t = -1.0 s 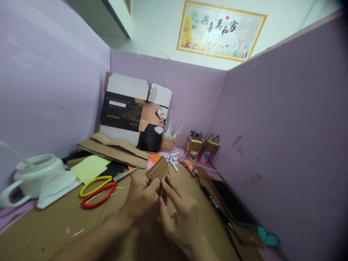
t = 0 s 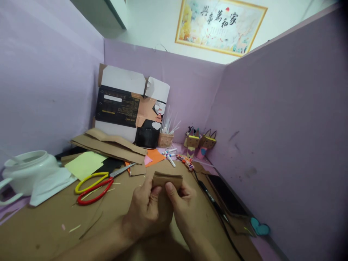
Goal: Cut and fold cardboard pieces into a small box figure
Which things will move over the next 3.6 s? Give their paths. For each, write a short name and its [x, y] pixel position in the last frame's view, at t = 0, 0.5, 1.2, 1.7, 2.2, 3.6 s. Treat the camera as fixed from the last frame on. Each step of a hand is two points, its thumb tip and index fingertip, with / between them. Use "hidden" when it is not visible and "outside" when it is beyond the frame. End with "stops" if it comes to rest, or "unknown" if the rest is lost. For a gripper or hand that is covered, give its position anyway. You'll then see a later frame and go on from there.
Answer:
folded brown cardboard strip with black marks: [165, 194] [164, 203] [170, 190] [172, 186] stops
left hand: [158, 186]/[162, 184] [163, 183]/[161, 185] [173, 192]/[176, 205] [174, 190]/[180, 206] [173, 204]/[178, 206] [173, 195]/[178, 205]
right hand: [166, 184]/[162, 182] [167, 185]/[160, 181] [175, 168]/[172, 170] [171, 175]/[173, 170] stops

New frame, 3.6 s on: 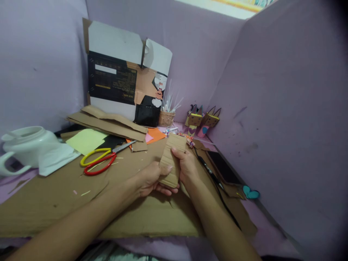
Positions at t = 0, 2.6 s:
folded brown cardboard strip with black marks: [172, 160] [169, 151]
scissors with red and yellow handles: [106, 157] [124, 152]
left hand: [173, 167]/[178, 175] [150, 157]/[141, 144]
right hand: [172, 149]/[174, 146] [176, 156]/[168, 141]

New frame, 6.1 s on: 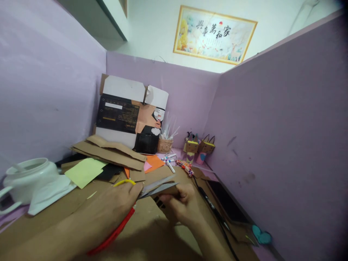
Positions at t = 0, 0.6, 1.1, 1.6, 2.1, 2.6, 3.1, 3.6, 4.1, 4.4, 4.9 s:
folded brown cardboard strip with black marks: [166, 201] [168, 200] [172, 200] [168, 209] [165, 209] [168, 202] [164, 207] [158, 216] [147, 195] [147, 192] [145, 198]
scissors with red and yellow handles: [133, 200] [134, 199] [133, 182] [141, 181] [136, 185] [120, 181] [113, 189] stops
left hand: [125, 198]/[140, 198] [126, 198]/[143, 189] [139, 180]/[140, 178] [158, 179]/[155, 174] [152, 181]/[148, 177] [130, 177]/[128, 176] [145, 166]/[147, 164] [150, 182]/[152, 179] [138, 165]/[141, 168] [140, 166]/[141, 169] [140, 171]/[143, 172]
right hand: [162, 198]/[161, 203] [162, 193]/[163, 197] [168, 184]/[167, 182] [162, 190]/[158, 185] [160, 192]/[157, 191] [173, 177]/[165, 178] [168, 181]/[160, 181] [161, 187]/[153, 183] [158, 197]/[146, 189] [155, 208]/[145, 194] [148, 216]/[143, 200]

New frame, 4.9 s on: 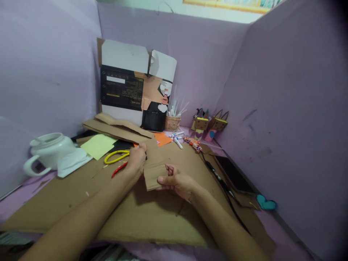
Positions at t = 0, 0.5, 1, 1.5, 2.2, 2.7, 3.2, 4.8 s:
folded brown cardboard strip with black marks: [154, 167] [161, 175] [171, 179] [167, 176] [172, 161] [171, 160] [170, 158] [175, 151]
left hand: [148, 145]/[151, 146] [161, 147]/[163, 146] [179, 166]/[176, 145] [175, 165]/[182, 163] [170, 167]/[180, 159] [168, 164]/[170, 167] [168, 166]/[168, 168] [169, 167]/[172, 165]
right hand: [157, 181]/[152, 169] [171, 155]/[164, 153] [184, 151]/[178, 149] [173, 154]/[169, 153] [182, 147]/[173, 146] [184, 149]/[181, 146] [186, 149]/[178, 144] [186, 146]/[179, 142]

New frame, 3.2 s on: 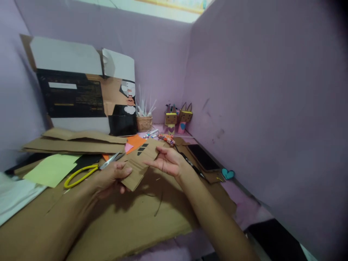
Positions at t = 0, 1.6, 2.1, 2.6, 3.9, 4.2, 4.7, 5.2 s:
folded brown cardboard strip with black marks: [140, 162] [143, 154] [149, 155] [149, 152] [139, 160] [134, 163] [142, 157] [147, 152]
scissors with red and yellow handles: [91, 171] [91, 171] [92, 177] [87, 174] [81, 181] [81, 181] [81, 181] [97, 175]
left hand: [136, 171]/[139, 173] [137, 172]/[142, 168] [96, 185]/[96, 181] [98, 175]/[93, 182] [129, 177]/[124, 192] [129, 177]/[127, 190] [133, 177]/[133, 176] [97, 183]/[100, 176]
right hand: [156, 148]/[146, 145] [153, 145]/[146, 143] [160, 143]/[158, 139] [161, 142]/[160, 139] [152, 148]/[146, 144] [144, 155]/[145, 153] [148, 151]/[139, 151] [152, 148]/[148, 145]

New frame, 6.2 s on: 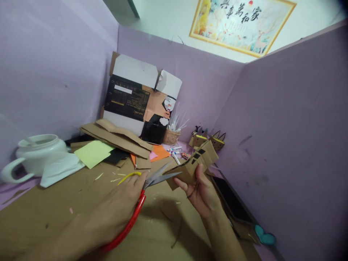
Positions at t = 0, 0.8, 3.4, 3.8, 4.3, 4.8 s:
scissors with red and yellow handles: [140, 192] [139, 194] [132, 192] [142, 195] stops
left hand: [134, 196]/[150, 177] [134, 193]/[149, 180] [133, 189]/[144, 176] [138, 195]/[150, 181] [135, 190]/[149, 184] [135, 194]/[148, 188]
right hand: [196, 163]/[189, 159] [194, 165]/[187, 159] [194, 165]/[188, 158] [192, 168]/[185, 158] [190, 169]/[182, 162] [192, 172]/[189, 159]

